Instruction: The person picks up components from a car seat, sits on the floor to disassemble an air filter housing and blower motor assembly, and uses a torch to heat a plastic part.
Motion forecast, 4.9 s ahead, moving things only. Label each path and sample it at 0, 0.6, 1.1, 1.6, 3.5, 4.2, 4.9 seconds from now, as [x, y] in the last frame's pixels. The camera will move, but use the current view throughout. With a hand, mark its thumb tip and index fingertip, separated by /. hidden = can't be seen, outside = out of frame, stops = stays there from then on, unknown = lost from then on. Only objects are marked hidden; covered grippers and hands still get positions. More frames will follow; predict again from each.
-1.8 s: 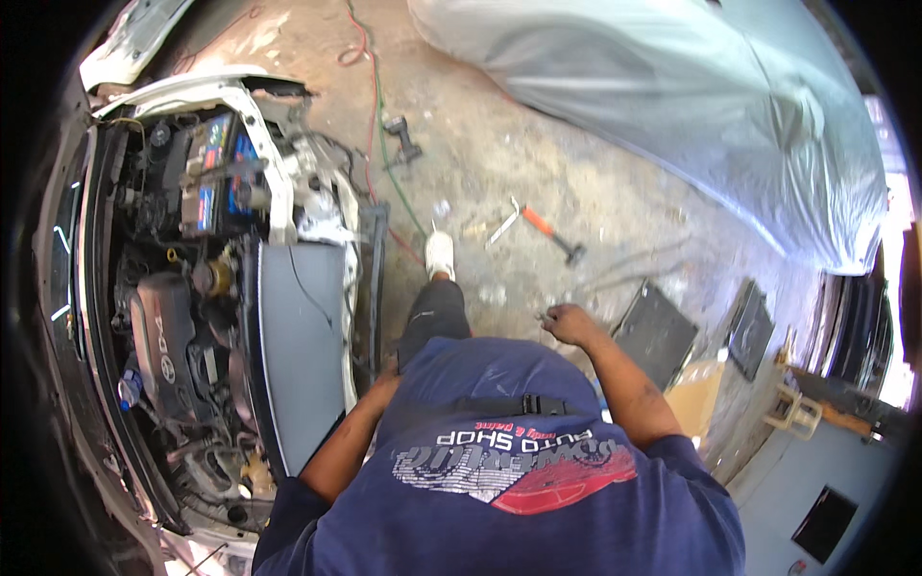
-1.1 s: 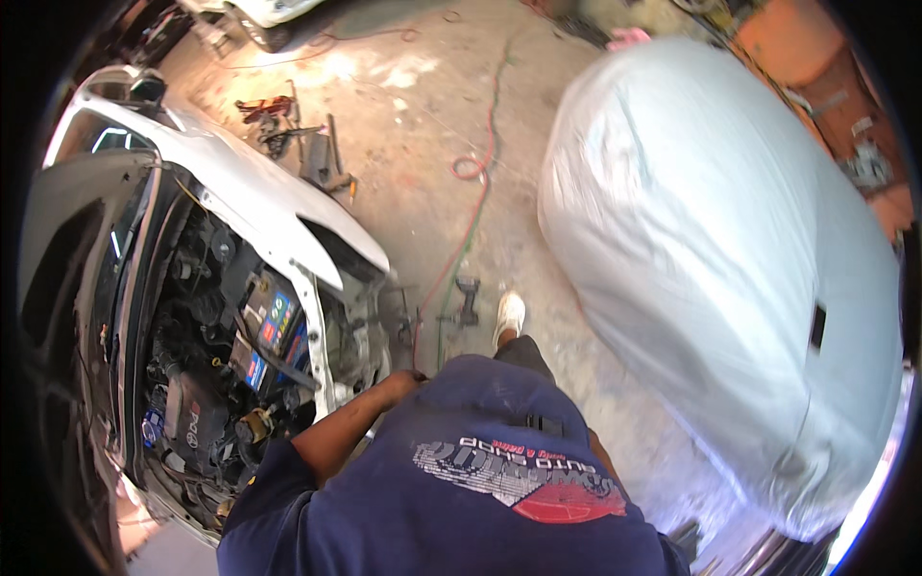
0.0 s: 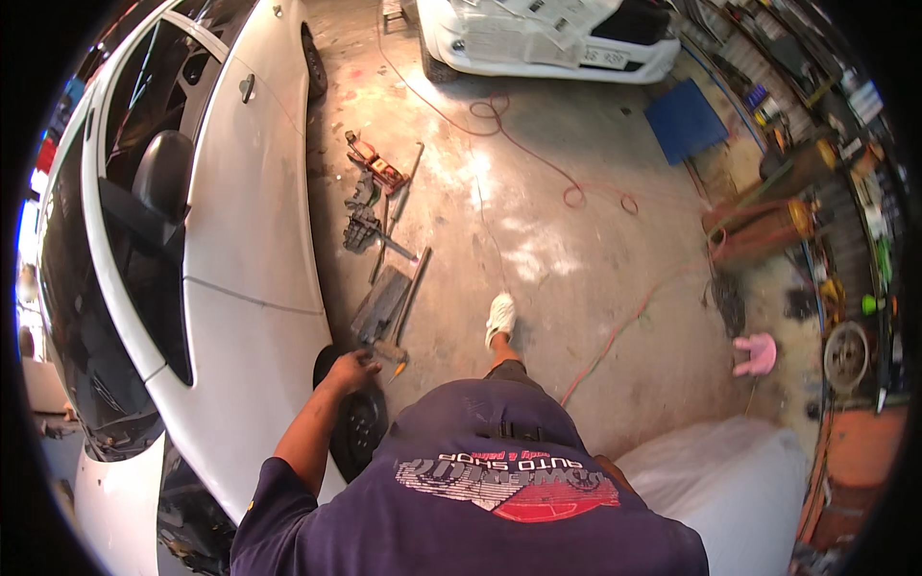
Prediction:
white car rear door: [259, 24] [259, 24] [259, 24] [259, 24] [335, 49] [347, 69] [347, 69]
ribbed round housing lid: hidden hidden hidden hidden [216, 41] [209, 47] [194, 62]
left hand: [375, 371]/[360, 359] [379, 284]/[375, 293] [331, 76]/[323, 84] [328, 59]/[322, 66] [369, 6]/[373, 11] [347, 18]/[355, 23] [338, 21]/[346, 26]
right hand: [576, 456]/[576, 457] [505, 91]/[509, 99] [419, 59]/[424, 65] [348, 14]/[355, 17] [291, 24]/[295, 25] [223, 67]/[212, 71] [190, 78]/[188, 82]

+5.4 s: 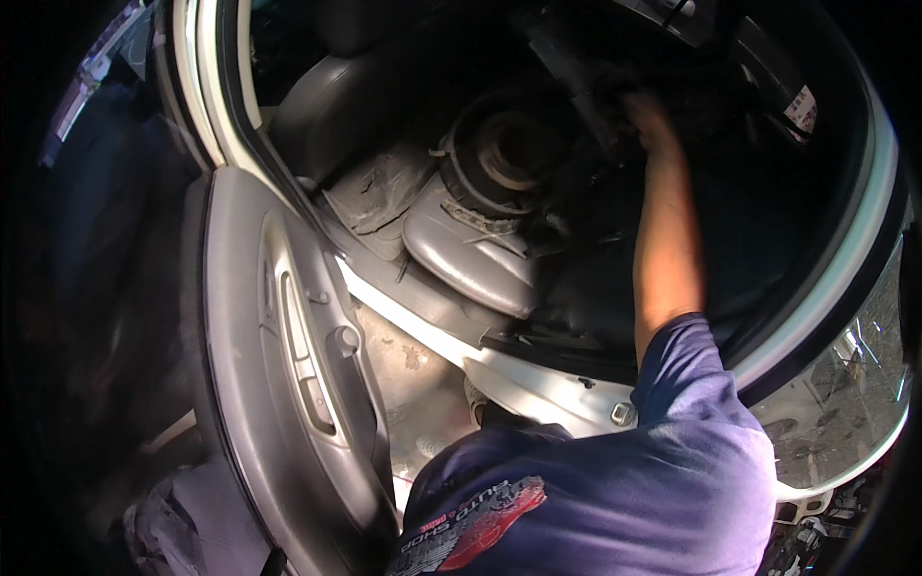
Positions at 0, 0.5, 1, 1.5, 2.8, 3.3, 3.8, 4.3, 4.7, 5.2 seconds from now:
white car rear door: [238, 367] [221, 350] [215, 361] [215, 361] [215, 361] [215, 361] [215, 361] [331, 402] [418, 308] [389, 246]
round black air filter housing: [501, 161] [501, 161] [501, 161] [498, 143] [445, 223] [491, 474] outside outside outside [386, 566]
ribbed round housing lid: [579, 89] [562, 83] [599, 72] [617, 67] [589, 104] [674, 436] outside [611, 575] outside outside
cylindrical air filter: [511, 150] [511, 150] [511, 150] [512, 153] [399, 192] [453, 381] [505, 517] [521, 540] [477, 547] [383, 522]
left hand: [424, 478]/[415, 476] [370, 358]/[365, 349] [457, 229]/[429, 229] [457, 174]/[449, 174] [307, 263]/[311, 260] [354, 356]/[356, 332] [444, 485]/[436, 471] [479, 541]/[469, 532] [446, 554]/[436, 550] [378, 533]/[381, 536]
right hand: [618, 94]/[618, 88] [601, 98]/[602, 97] [650, 90]/[648, 85] [674, 102]/[674, 97] [632, 115]/[626, 109] [679, 333]/[654, 312] [660, 517]/[649, 509] [656, 538]/[648, 535] [627, 546]/[620, 541] [552, 537]/[550, 532]

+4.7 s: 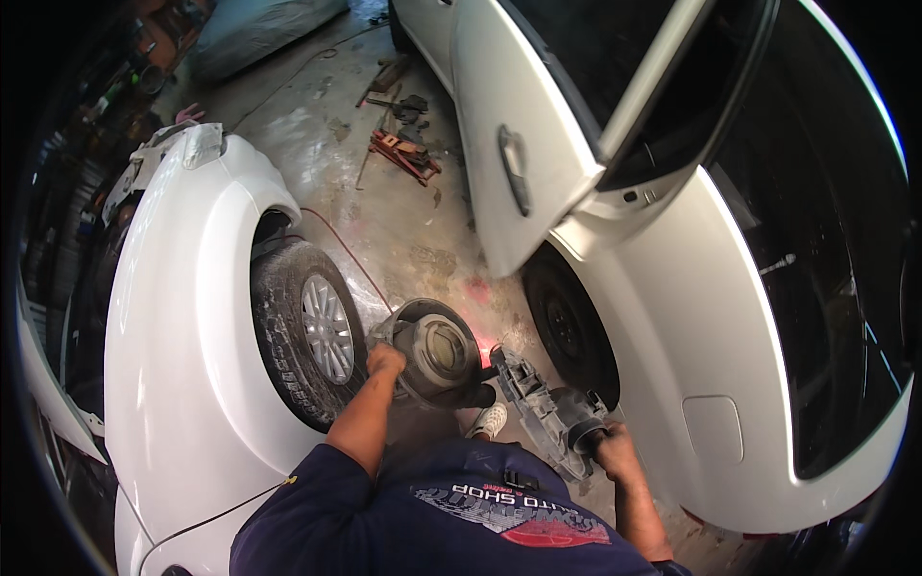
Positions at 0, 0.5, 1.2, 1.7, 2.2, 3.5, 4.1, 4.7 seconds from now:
white car rear door: [555, 108] [560, 71] [560, 71] [560, 71] [560, 71] hidden hidden hidden
round black air filter housing: [432, 354] [381, 280] [329, 116] [288, 78] [245, 90] outside outside outside
ribbed round housing lid: [547, 415] [515, 316] [473, 195] [436, 112] [388, 107] outside outside outside
cylindrical air filter: [438, 348] [379, 264] [326, 100] [283, 65] [244, 74] outside outside outside
left hand: [395, 355]/[387, 350] [353, 295]/[351, 303] [303, 145]/[300, 151] [264, 106]/[264, 105] [227, 104]/[227, 109] outside outside outside
right hand: [594, 436]/[587, 431] [545, 324]/[543, 327] [497, 195]/[502, 190] [437, 98]/[437, 99] [389, 86]/[385, 87] outside outside outside

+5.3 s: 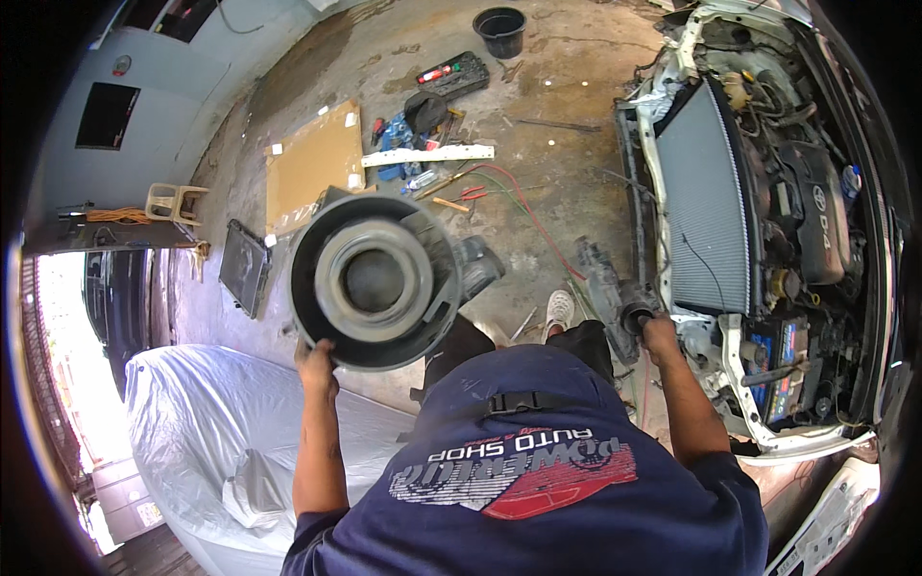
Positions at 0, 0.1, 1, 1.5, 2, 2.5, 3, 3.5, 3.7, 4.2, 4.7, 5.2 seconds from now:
round black air filter housing: [377, 281] [383, 251] [459, 176] [490, 203] [492, 213] [496, 207] [489, 206] [489, 206] [490, 202] [507, 184] [550, 198] [543, 192]
ribbed round housing lid: [611, 300] [610, 284] [559, 257] [567, 253] [557, 232] stops
cylindrical air filter: [373, 278] [378, 252] [458, 180] [491, 205] [492, 214] [486, 204] [428, 140] [410, 164] [413, 163] [410, 164] [417, 166] [423, 163]
left hand: [329, 344]/[321, 323] [324, 308]/[319, 286] [408, 161]/[418, 150] [460, 180]/[468, 173] [471, 188]/[475, 174] [476, 188]/[489, 172] [409, 128]/[409, 109] [396, 153]/[396, 140] [397, 152]/[398, 141] [394, 154]/[391, 147] [403, 158]/[400, 150] [408, 156]/[407, 146]
right hand: [640, 318]/[640, 316] [638, 307]/[639, 308] [580, 292]/[584, 289] [574, 281]/[582, 277] [546, 271]/[552, 272] [500, 241]/[502, 240] [505, 240]/[519, 237] [492, 254]/[496, 245] [486, 248]/[493, 240] [541, 192]/[538, 198] [590, 229]/[578, 240] [572, 217]/[572, 219]

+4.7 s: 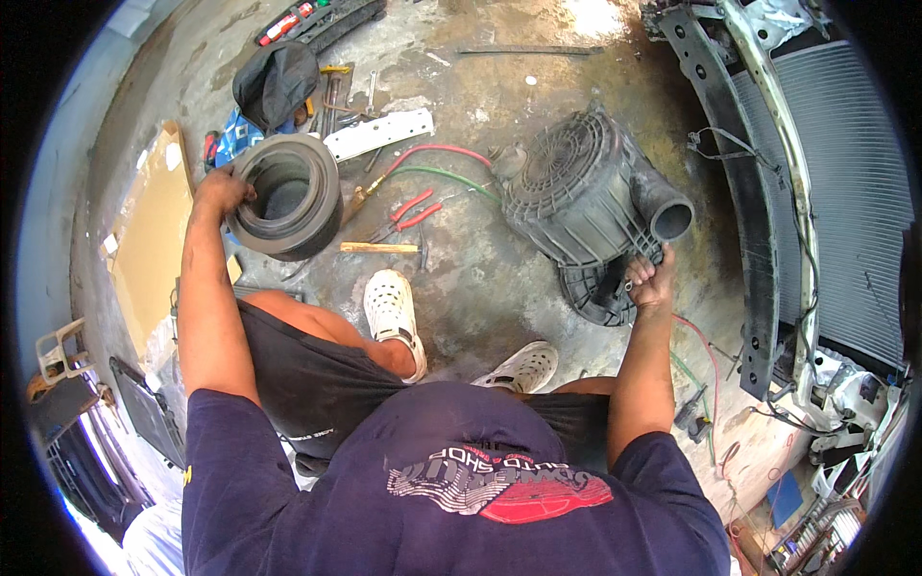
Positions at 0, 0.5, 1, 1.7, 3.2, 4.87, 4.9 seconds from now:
round black air filter housing: [583, 190] [574, 181] [488, 210] [477, 243] [478, 250] [448, 267] [452, 265]
cylindrical air filter: [285, 196] [294, 186] [290, 192] [308, 178] [336, 140] [313, 140] [314, 143]
left hand: [249, 192]/[242, 175] [257, 183]/[252, 163] [252, 189]/[246, 169] [269, 173]/[266, 149] [294, 120]/[298, 87] [279, 127]/[278, 89] [274, 130]/[274, 93]
right hand: [668, 238]/[654, 262] [648, 227]/[641, 226] [477, 312]/[479, 289] [512, 340]/[513, 311] [519, 299]/[524, 305] [515, 313]/[515, 273] [509, 312]/[511, 270]

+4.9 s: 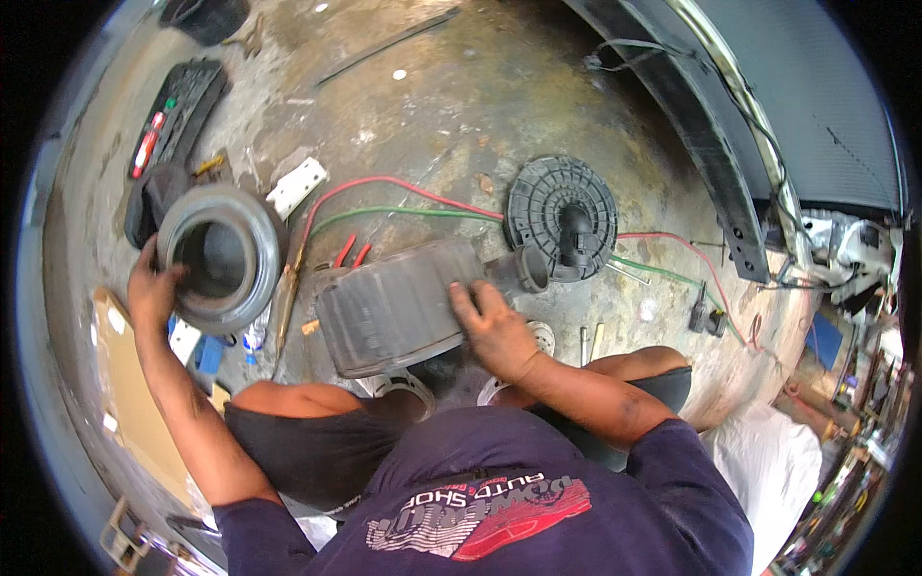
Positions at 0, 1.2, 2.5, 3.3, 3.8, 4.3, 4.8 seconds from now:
round black air filter housing: [403, 307] [411, 221] [414, 251] stops
cylindrical air filter: [219, 259] [187, 333] [259, 302] [431, 259] [420, 253] [417, 251] [409, 256]
left hand: [177, 271]/[159, 234] [158, 356]/[134, 337] [203, 309]/[181, 247] [395, 237]/[394, 193] [391, 238]/[385, 195] [391, 238]/[385, 192] [311, 213]/[300, 175]
right hand: [480, 327]/[461, 288] [489, 208]/[491, 207] [493, 241]/[498, 219] [549, 236]/[552, 211] [527, 237]/[529, 210] stops

